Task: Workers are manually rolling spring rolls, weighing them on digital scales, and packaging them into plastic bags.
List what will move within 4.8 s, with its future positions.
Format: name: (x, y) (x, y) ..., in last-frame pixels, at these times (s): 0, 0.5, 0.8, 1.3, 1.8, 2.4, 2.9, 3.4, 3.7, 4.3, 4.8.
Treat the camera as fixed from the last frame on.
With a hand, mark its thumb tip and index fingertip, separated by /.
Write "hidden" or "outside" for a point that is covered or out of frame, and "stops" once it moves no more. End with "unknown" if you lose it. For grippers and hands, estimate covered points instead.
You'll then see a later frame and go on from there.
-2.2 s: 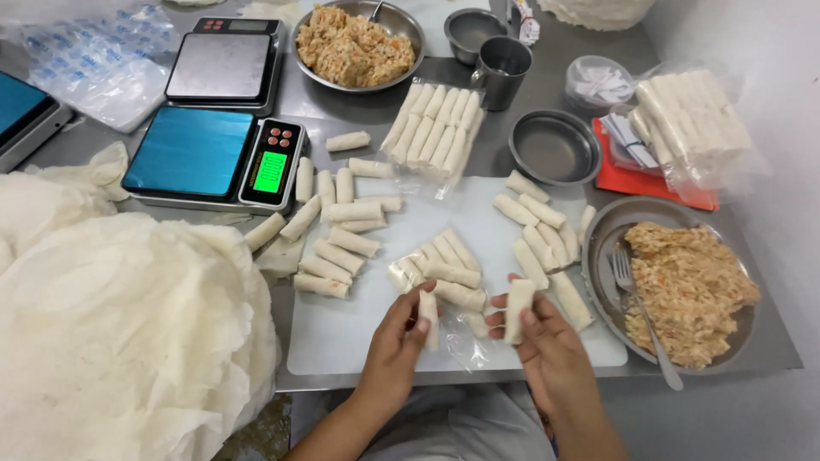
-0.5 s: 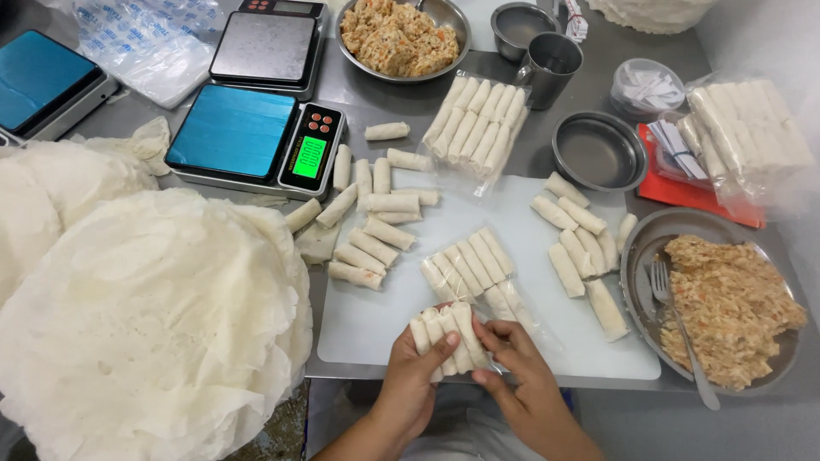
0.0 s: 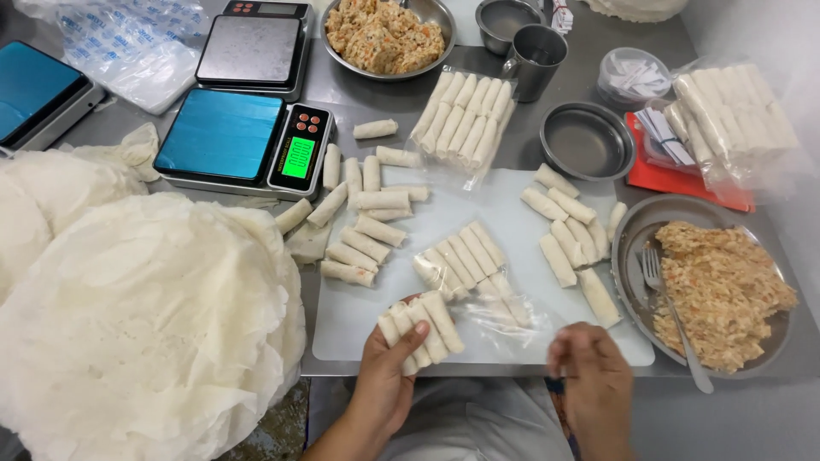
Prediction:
clear plastic bag of spring rolls: (464, 266) (467, 274) (468, 285) (467, 279) (473, 283) (473, 283) (473, 283) (473, 283) (473, 283) (486, 293) (484, 300)
bunch of spring rolls: (420, 332) (406, 339) (405, 343) (416, 352) (430, 347) (520, 367) (516, 369) (551, 379) (680, 378) (552, 388) (534, 357)
left hand: (425, 323)/(422, 297) (412, 331)/(407, 304) (409, 336)/(403, 309) (419, 344)/(417, 314) (435, 337)/(435, 314) (518, 364)/(518, 337) (508, 375)/(506, 340) (521, 393)/(532, 341) (543, 397)/(536, 369) (541, 392)/(531, 400) (536, 399)/(537, 394)
right hand: (572, 335)/(551, 344) (515, 367)/(516, 374) (530, 366)/(521, 353) (498, 332)/(520, 310) (526, 357)/(550, 333) (551, 388)/(575, 353) (542, 390)/(573, 350) (526, 426)/(611, 364) (664, 412)/(713, 357) (545, 420)/(577, 364) (534, 396)/(553, 343)

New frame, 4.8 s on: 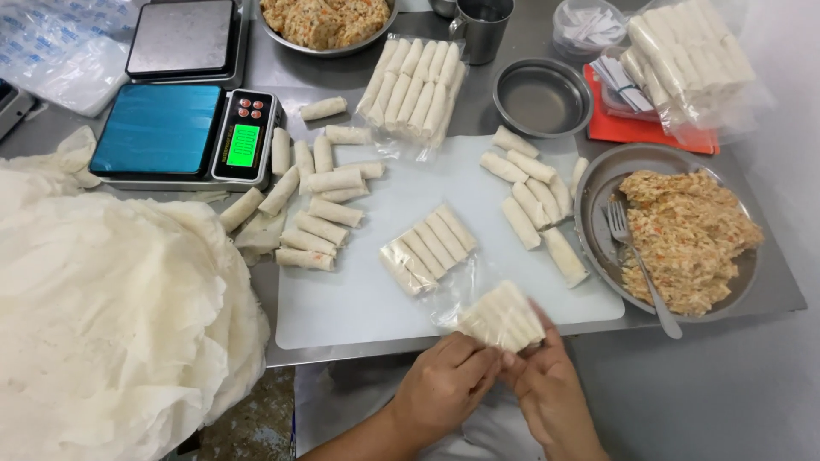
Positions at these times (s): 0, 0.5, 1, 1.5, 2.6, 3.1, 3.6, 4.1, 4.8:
clear plastic bag of spring rolls: (442, 269) (451, 279) (450, 281) (449, 281) (723, 202) (686, 41) stops
bunch of spring rolls: (501, 320) (469, 302) (466, 302) (465, 301) hidden hidden hidden hidden hidden
bunch of spring rolls: (306, 251) (306, 251) (306, 251) (306, 251) (306, 251) (306, 251) (306, 251) (306, 251) (343, 287)
left hand: (498, 361)/(498, 355) (506, 373)/(510, 360) (493, 377)/(507, 358) (494, 388)/(517, 371) (397, 306)/(407, 284) (394, 305)/(407, 287) (397, 306)/(408, 287) (370, 303)/(381, 263) (358, 291)/(343, 270)
right hand: (502, 359)/(521, 304) (486, 336)/(505, 277) (490, 322)/(530, 274) (469, 340)/(505, 264) outside/(795, 89) (705, 133)/(734, 91) (574, 244)/(601, 200) (523, 180)/(540, 158) (437, 253)/(427, 240)

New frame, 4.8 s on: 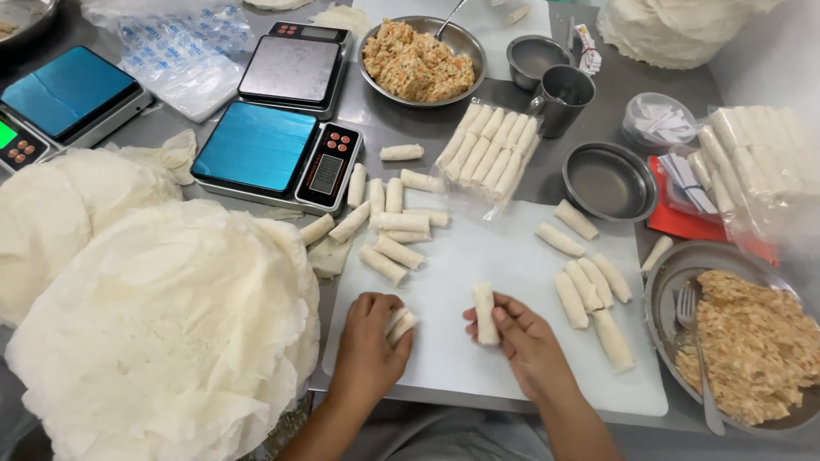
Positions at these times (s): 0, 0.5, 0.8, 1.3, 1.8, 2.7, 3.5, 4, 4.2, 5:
bunch of spring rolls: (398, 325) (430, 355) (450, 350) (418, 345) (441, 337) (454, 341) (455, 306) (362, 257) (358, 265) (355, 279)
left hand: (411, 331)/(401, 309) (446, 349)/(413, 298) (443, 341)/(437, 296) (419, 324)/(410, 294) (442, 327)/(423, 284) (460, 336)/(434, 285) (369, 422)/(393, 396) (201, 123)/(214, 130) (188, 123)/(206, 114) (219, 108)/(211, 104)
right hand: (494, 311)/(482, 295) (464, 354)/(474, 324) (464, 363)/(473, 329) (550, 259)/(560, 241) (469, 347)/(474, 317) (488, 352)/(500, 319) (453, 321)/(476, 274) (351, 281)/(394, 231) (344, 295)/(384, 246) (379, 257)/(358, 271)

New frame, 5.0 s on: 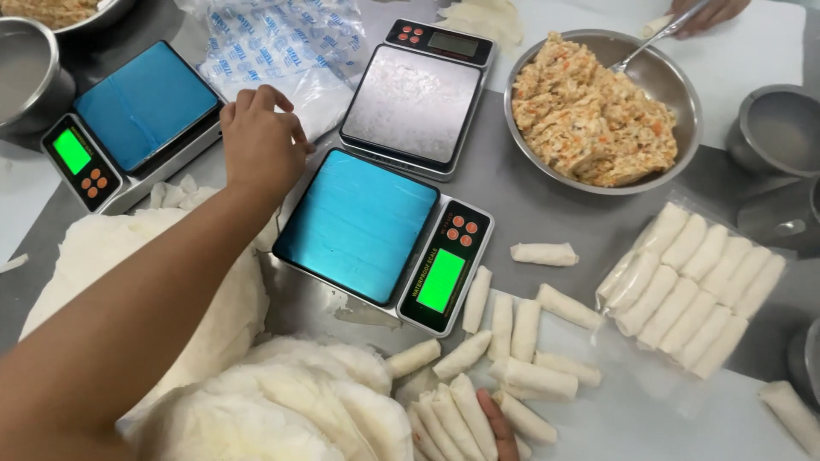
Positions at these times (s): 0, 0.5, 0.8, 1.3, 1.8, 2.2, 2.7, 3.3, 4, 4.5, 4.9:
bunch of spring rolls: (451, 423) outside outside outside outside outside outside outside outside outside outside
clear plastic bag: (292, 109) hidden outside outside outside outside outside outside outside outside outside
left hand: (311, 145)/(301, 139) outside outside outside outside outside outside outside outside outside outside
right hand: (484, 392)/(452, 397) outside/(535, 429) outside outside outside outside outside outside outside outside outside

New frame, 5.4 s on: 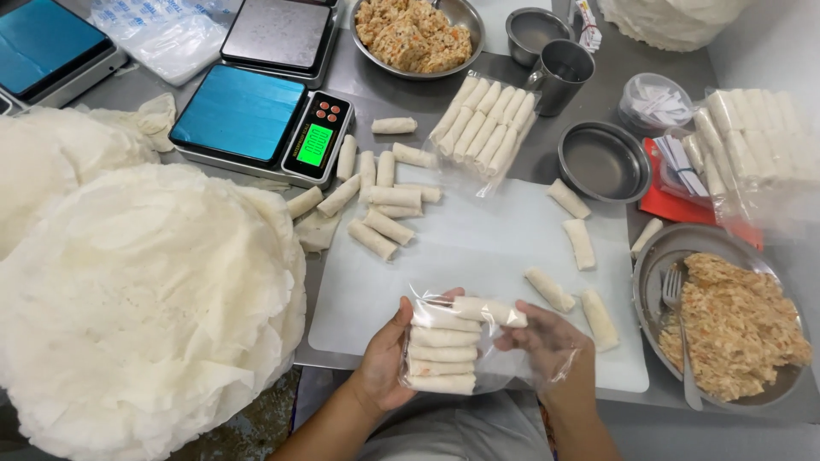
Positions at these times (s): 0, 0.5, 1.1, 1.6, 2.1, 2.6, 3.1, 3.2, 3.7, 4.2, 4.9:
bunch of spring rolls: (442, 353) (442, 341) (420, 332) stops
clear plastic bag: (477, 343) (468, 335) (443, 323) stops
single spring roll: (489, 311) (453, 290) (419, 281) stops
bunch of spring rolls: (381, 233) (381, 233) (381, 233) (388, 266) (369, 274) (347, 279) (354, 273) (368, 270) (359, 275) (375, 269) (360, 287)
left hand: (406, 297)/(462, 295) (410, 284)/(473, 295) (371, 271)/(383, 255) (359, 249)/(383, 225) (364, 267)/(370, 240) (339, 265)/(343, 246) (365, 262)/(352, 244) (373, 261)/(357, 242) (365, 262)/(349, 241) (377, 270)/(359, 237) (362, 282)/(341, 254)
right hand: (516, 329)/(518, 308) (517, 355)/(498, 296) (411, 225)/(405, 193) (398, 280)/(410, 249) (374, 297)/(383, 267) (379, 268)/(377, 244) (394, 242)/(393, 223) (395, 259)/(393, 233) (416, 209)/(416, 182) (404, 268)/(404, 240) (365, 216)/(377, 194)

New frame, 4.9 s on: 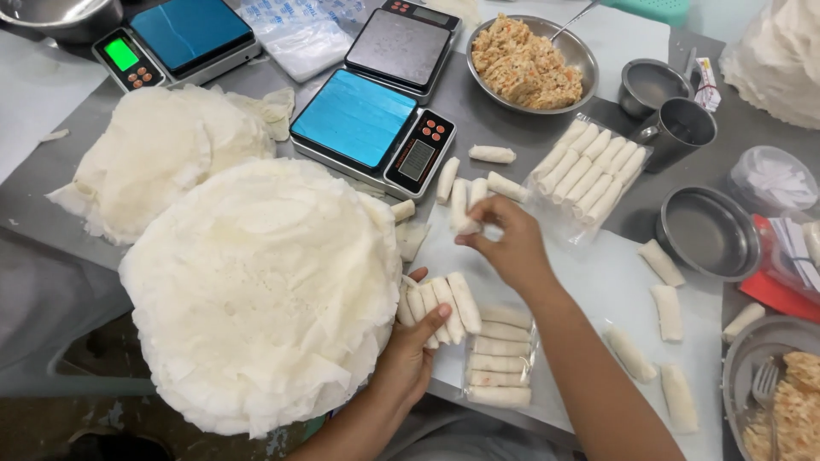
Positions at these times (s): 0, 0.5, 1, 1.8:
clear plastic bag: (518, 359) (518, 359) (517, 345) (517, 324)
bunch of spring rolls: (439, 309) (475, 315) (525, 353) (649, 435)
left hand: (446, 305)/(424, 271) (484, 326)/(458, 280) (502, 362)/(505, 310) (528, 409)/(516, 422)
right hand: (455, 240)/(472, 220) (519, 330)/(526, 299) (496, 393)/(580, 331) outside/(675, 383)

